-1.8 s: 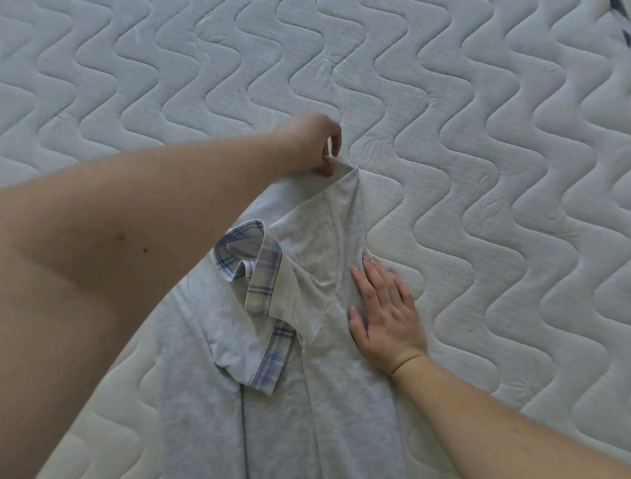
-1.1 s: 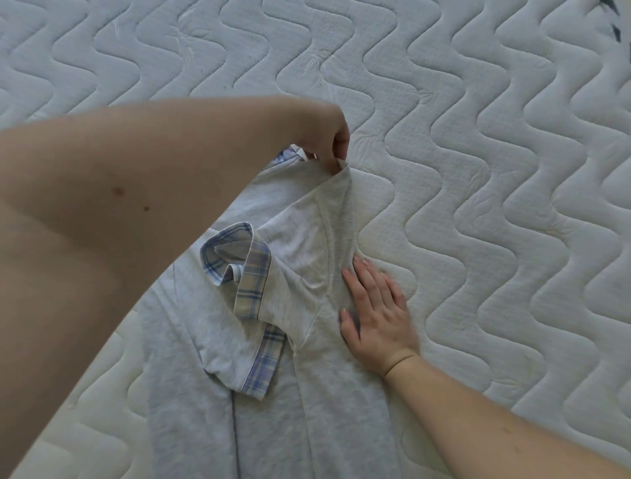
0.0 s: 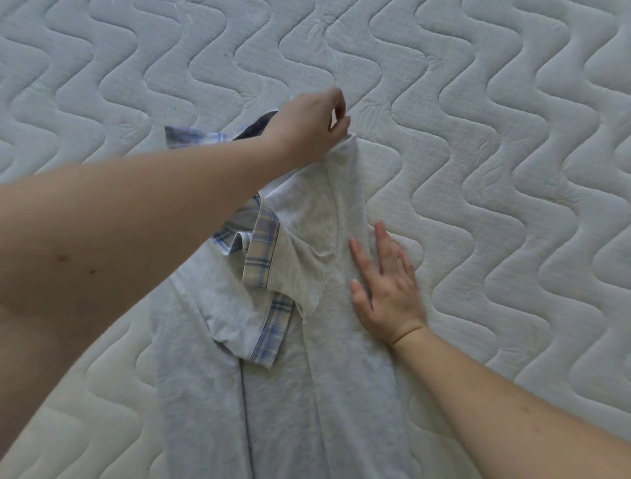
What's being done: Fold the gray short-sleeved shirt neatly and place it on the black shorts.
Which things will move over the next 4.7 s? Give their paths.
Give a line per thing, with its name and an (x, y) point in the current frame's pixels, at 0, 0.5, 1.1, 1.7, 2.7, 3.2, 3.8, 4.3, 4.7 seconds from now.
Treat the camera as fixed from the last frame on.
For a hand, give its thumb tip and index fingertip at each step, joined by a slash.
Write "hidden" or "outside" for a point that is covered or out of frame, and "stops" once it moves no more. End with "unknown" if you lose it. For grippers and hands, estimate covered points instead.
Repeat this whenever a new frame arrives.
gray short-sleeved shirt with plaid collar: (279, 316) (282, 326) (284, 333) (276, 347) (272, 349) (276, 346) (269, 346) (270, 345) (279, 363)
left hand: (345, 116)/(335, 120) (318, 206)/(285, 174) (278, 254)/(249, 200) (246, 270)/(241, 261) (246, 284)/(245, 298) (247, 296)/(248, 292) (207, 231)/(201, 215) (260, 314)/(259, 273) (272, 386)/(267, 339)
right hand: (353, 274)/(356, 233) (391, 236)/(411, 202) (356, 268)/(373, 225) (288, 331)/(274, 279) (309, 303)/(294, 251) (303, 312)/(285, 283) (271, 355)/(264, 320) (275, 378)/(274, 329) (319, 384)/(327, 335)

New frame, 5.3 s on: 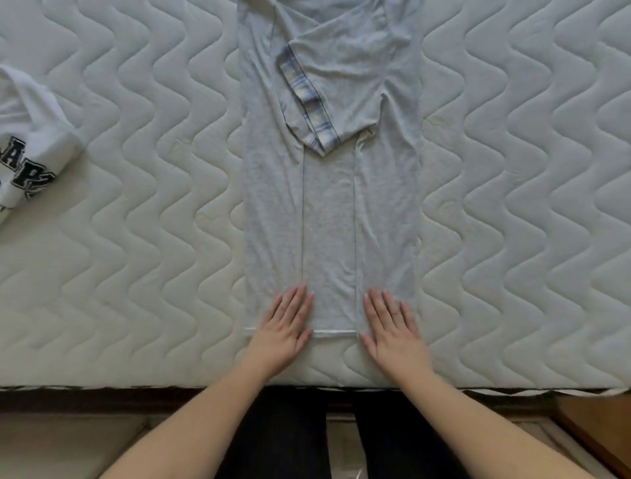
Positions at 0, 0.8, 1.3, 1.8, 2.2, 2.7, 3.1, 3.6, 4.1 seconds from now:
gray short-sleeved shirt with plaid collar: (331, 148) (329, 157) (322, 173) (307, 256) (302, 308) (312, 207) (325, 177) (332, 180) (332, 183)
left hand: (310, 327)/(307, 291) (274, 326)/(281, 318) (245, 345)/(261, 341) (205, 423)/(229, 405) (205, 448)/(227, 427) (229, 176)/(262, 178) (247, 86)/(265, 84) (264, 80)/(280, 79) (305, 97)/(301, 79)
right hand: (365, 329)/(373, 297) (372, 316)/(370, 314) (386, 337)/(383, 332) (397, 424)/(379, 398) (403, 469)/(388, 442) (391, 194)/(387, 178) (396, 92)/(392, 86) (384, 81)/(383, 74) (371, 58)/(368, 72)

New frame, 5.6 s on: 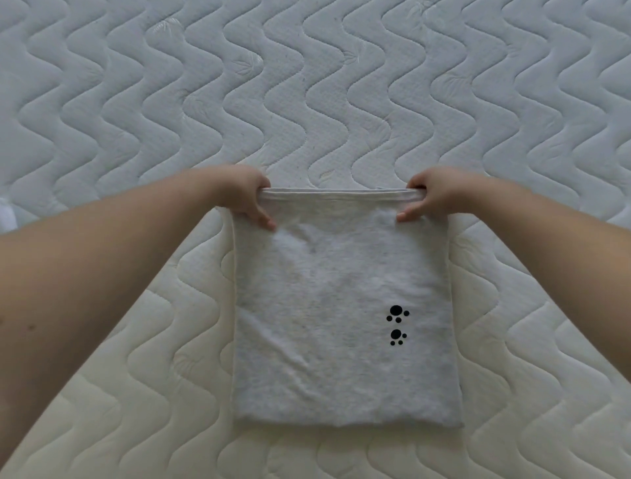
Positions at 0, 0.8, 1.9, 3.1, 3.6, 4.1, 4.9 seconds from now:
gray short-sleeved shirt with plaid collar: (345, 306) (350, 265) (342, 287) stops
left hand: (277, 231)/(263, 206) (240, 200)/(234, 180) (240, 391)/(262, 360) (279, 387)/(256, 379) (294, 399)/(260, 358) (308, 334)/(321, 312) (308, 342)/(296, 315)
right hand: (393, 220)/(407, 205) (451, 187)/(458, 166) (442, 393)/(430, 368) (425, 383)/(428, 377) (415, 382)/(441, 361) (370, 320)/(372, 294) (381, 348)/(400, 303)

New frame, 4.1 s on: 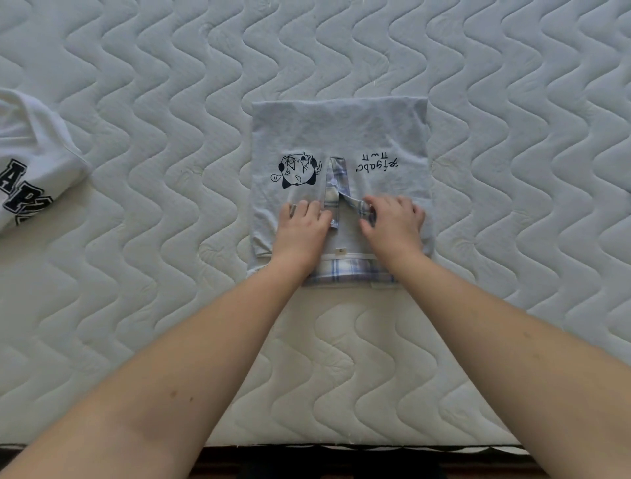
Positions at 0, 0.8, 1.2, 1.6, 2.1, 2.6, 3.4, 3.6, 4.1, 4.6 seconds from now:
left hand: (312, 229)/(323, 213) (311, 232)/(302, 211) (316, 242)/(305, 215) (320, 251)/(317, 215) (322, 261)/(327, 231) (315, 306)/(320, 276) (269, 254)/(254, 242) (265, 256)/(257, 247) (264, 253)/(251, 250) (249, 262)/(247, 264)
right hand: (363, 217)/(365, 199) (371, 239)/(388, 203) (379, 220)/(381, 212) (362, 228)/(375, 213) (343, 263)/(355, 228) (395, 285)/(405, 257) (373, 253)/(370, 235) (299, 269)/(289, 242) (295, 272)/(291, 239) (295, 264)/(297, 232)

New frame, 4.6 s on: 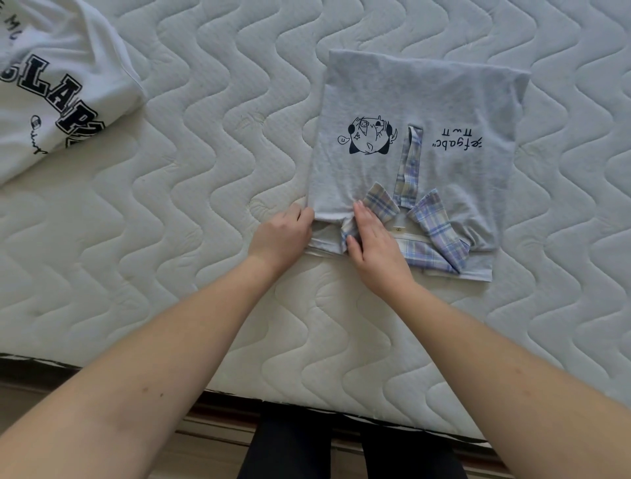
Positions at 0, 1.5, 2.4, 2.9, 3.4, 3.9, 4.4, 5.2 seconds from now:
gray short-sleeved shirt with plaid collar: (413, 165) (413, 165) (414, 163) (410, 165) (414, 174) (412, 178) (433, 234) hidden
left hand: (301, 225)/(299, 227) (301, 227)/(299, 231) (310, 200)/(300, 218) (319, 211)/(308, 219) (319, 211)/(316, 225) (313, 219)/(322, 229) (336, 265)/(336, 254) unknown
right hand: (350, 235)/(356, 202) (346, 247)/(361, 214) (438, 246)/(447, 224) (475, 235)/(481, 253) (483, 237)/(478, 253) (480, 239)/(473, 240) (533, 279)/(522, 283) unknown

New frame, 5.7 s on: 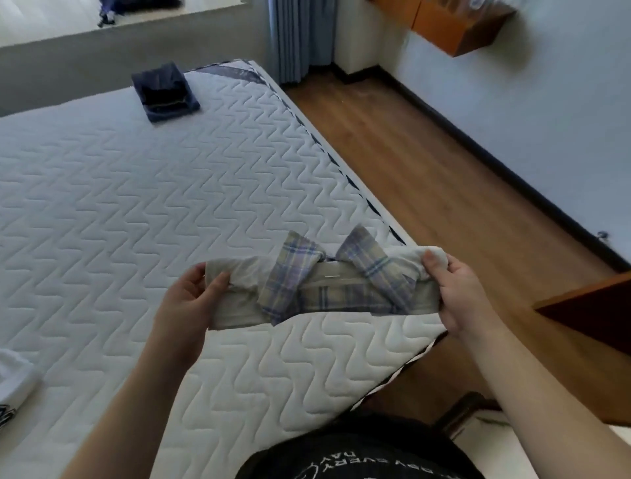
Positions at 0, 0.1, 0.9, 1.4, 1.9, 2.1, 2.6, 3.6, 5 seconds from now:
gray short-sleeved shirt with plaid collar: (325, 281) (342, 281) (509, 233) (578, 207) (627, 176) outside (571, 111) (423, 19) outside
left hand: (226, 276)/(232, 268) (245, 268)/(250, 261) (435, 202)/(440, 199) (508, 173)/(508, 175) (564, 147)/(569, 147) (577, 129)/(580, 129) (525, 99)/(521, 100) (391, 21)/(387, 20) (232, 3)/(227, 4)
right hand: (423, 253)/(411, 257) (443, 258)/(429, 260) (580, 235)/(578, 237) outside outside outside (609, 102)/(602, 107) (441, 7)/(441, 8) outside

